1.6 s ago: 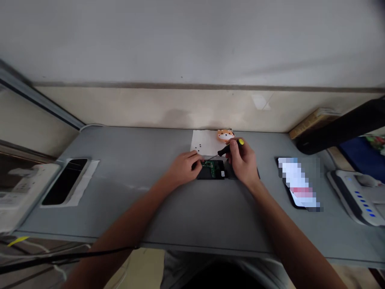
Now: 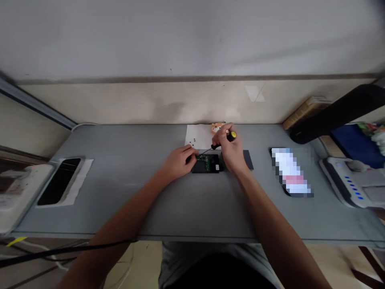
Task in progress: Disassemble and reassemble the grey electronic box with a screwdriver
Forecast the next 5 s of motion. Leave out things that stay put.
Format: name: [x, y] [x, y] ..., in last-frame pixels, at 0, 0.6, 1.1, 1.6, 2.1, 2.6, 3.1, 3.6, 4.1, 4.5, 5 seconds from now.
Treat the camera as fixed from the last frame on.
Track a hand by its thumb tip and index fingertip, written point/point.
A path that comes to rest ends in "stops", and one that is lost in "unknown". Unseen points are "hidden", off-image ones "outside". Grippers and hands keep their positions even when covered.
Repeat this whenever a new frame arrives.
black and yellow screwdriver: [217, 144] [216, 142] [215, 144] [218, 142] [215, 142] [239, 141] [232, 143] [230, 145] [231, 147] [223, 146] [228, 144]
left hand: [193, 154]/[199, 157] [193, 154]/[198, 156] [193, 155]/[198, 157] [193, 155]/[199, 156] [194, 155]/[199, 157] [193, 158]/[199, 157] [208, 170]/[213, 157] [208, 171]/[212, 165] stops
right hand: [226, 124]/[223, 135] [237, 121]/[215, 124] [236, 121]/[222, 131] [224, 123]/[222, 135] [222, 126]/[218, 135] [260, 111]/[245, 138] [248, 115]/[236, 141] [228, 135]/[237, 142] [233, 130]/[241, 141] [241, 126]/[231, 139] [242, 126]/[233, 137]

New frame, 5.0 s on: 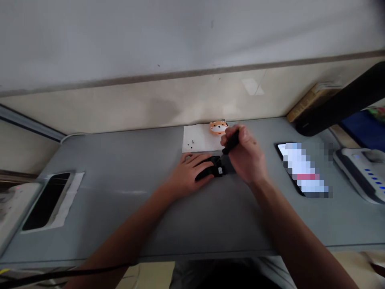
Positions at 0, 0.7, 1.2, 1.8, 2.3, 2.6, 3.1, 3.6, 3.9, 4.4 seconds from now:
black and yellow screwdriver: [230, 144] [232, 150] [231, 148] [235, 150] [237, 150] [253, 150] [257, 163] [242, 167] [229, 168] [260, 140]
electronic box base with circuit board: [210, 167] [210, 168] [210, 168] [210, 167] [210, 167] [209, 167] [204, 165] [205, 166] [202, 166] [208, 168]
grey vented box cover: [229, 165] [229, 165] [229, 165] [229, 165] [229, 165] [229, 165] [241, 160] [226, 167] [214, 167] [218, 167]
left hand: [212, 175]/[213, 166] [214, 175]/[214, 166] [213, 174]/[214, 166] [213, 174]/[215, 166] [213, 174]/[216, 166] [210, 174]/[215, 167] [194, 178]/[202, 158] [201, 180]/[205, 155] [201, 180]/[206, 149] [205, 180]/[206, 160]
right hand: [246, 122]/[236, 135] [235, 133]/[239, 141] [237, 132]/[239, 138] [237, 127]/[245, 139] [237, 126]/[243, 138] [265, 123]/[250, 137] [252, 172]/[242, 160] [240, 179]/[228, 167] [225, 179]/[215, 169] [287, 111]/[263, 131]

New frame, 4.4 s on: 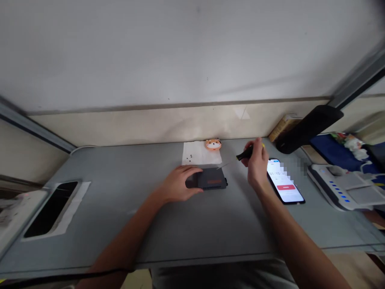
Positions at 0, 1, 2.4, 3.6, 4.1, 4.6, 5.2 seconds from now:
black and yellow screwdriver: [244, 155] [213, 156] [223, 161] [212, 161] stops
electronic box base with circuit board: [203, 179] [207, 173] stops
grey vented box cover: [212, 178] [208, 173] [208, 168] stops
left hand: [201, 189]/[202, 172] [195, 174]/[200, 171] [191, 172]/[196, 168] [181, 163]/[188, 161] [187, 164]/[188, 163] stops
right hand: [259, 134]/[246, 148] [218, 153]/[214, 156] [230, 150]/[227, 159] [216, 155]/[211, 160] [218, 155]/[211, 161] stops

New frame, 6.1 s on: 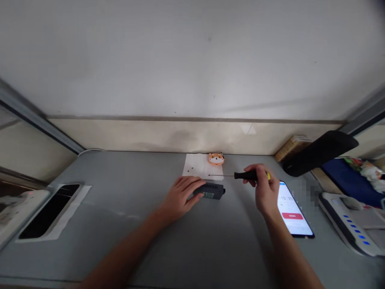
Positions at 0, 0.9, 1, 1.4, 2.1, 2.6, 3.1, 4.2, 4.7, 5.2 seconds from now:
black and yellow screwdriver: [242, 175] [253, 187] [250, 188] [239, 177] [215, 169] [222, 166] [224, 167] [231, 169] [229, 171] [233, 175]
grey vented box cover: [211, 188] [215, 189] [215, 189] [215, 190] [210, 187] [210, 184] [212, 192] [211, 198] [210, 193] [210, 193]
left hand: [197, 191]/[205, 182] [206, 194]/[216, 189] [207, 195]/[219, 191] [206, 194]/[218, 191] [195, 191]/[203, 188] [195, 186]/[198, 186] [198, 186]/[201, 187] [200, 191]/[201, 196] [197, 180]/[196, 194] [194, 180]/[197, 188]
right hand: [256, 163]/[244, 173] [264, 171]/[254, 184] [261, 172]/[252, 185] [237, 159]/[237, 174] [222, 164]/[215, 168] [232, 159]/[223, 165] [233, 159]/[225, 165] [241, 160]/[235, 166] [238, 161]/[235, 167] [243, 164]/[241, 168]

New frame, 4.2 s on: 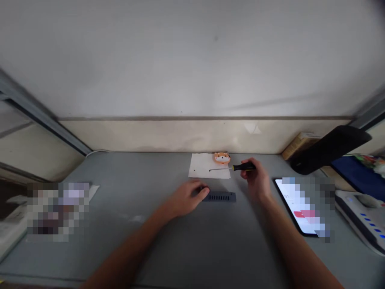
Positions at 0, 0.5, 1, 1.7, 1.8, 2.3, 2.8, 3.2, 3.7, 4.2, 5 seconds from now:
black and yellow screwdriver: [239, 167] [236, 169] [241, 172] [235, 175] [235, 174] [234, 176] [229, 170] [216, 171] [230, 169] [255, 172] [253, 175]
left hand: [208, 189]/[208, 195] [204, 179]/[203, 193] [201, 179]/[204, 187] [195, 184]/[204, 185] [195, 185]/[205, 186] [194, 186]/[206, 187] [194, 187]/[205, 190] [184, 175]/[192, 171] [184, 173]/[192, 168] [219, 191]/[226, 190] [218, 191]/[226, 186]
right hand: [249, 157]/[243, 164] [245, 159]/[242, 165] [250, 161]/[249, 166] [244, 163]/[240, 169] [243, 163]/[239, 169] [242, 164]/[239, 170] [237, 160]/[231, 167] [220, 167]/[216, 171] [240, 158]/[232, 165] [260, 158]/[259, 167] [258, 161]/[258, 168]

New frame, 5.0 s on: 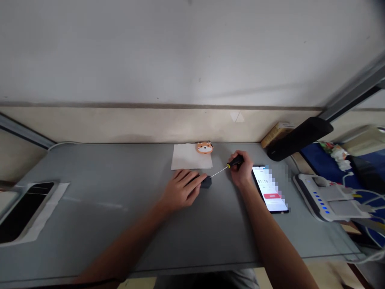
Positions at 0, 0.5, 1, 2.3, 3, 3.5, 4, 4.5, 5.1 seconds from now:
black and yellow screwdriver: [232, 164] [230, 163] hidden [249, 161] [223, 196] [215, 196] [205, 198] [209, 196] [228, 179]
grey vented box cover: [204, 182] [204, 182] [204, 182] [195, 179] [195, 182] [195, 182] [195, 182] [195, 182] [198, 181]
left hand: [198, 182]/[206, 177] [196, 182]/[207, 176] [197, 183]/[208, 178] [186, 170]/[187, 173] [185, 167]/[182, 177] [181, 166]/[181, 173] [182, 169]/[182, 175] [186, 172]/[186, 178] [197, 187]/[196, 187]

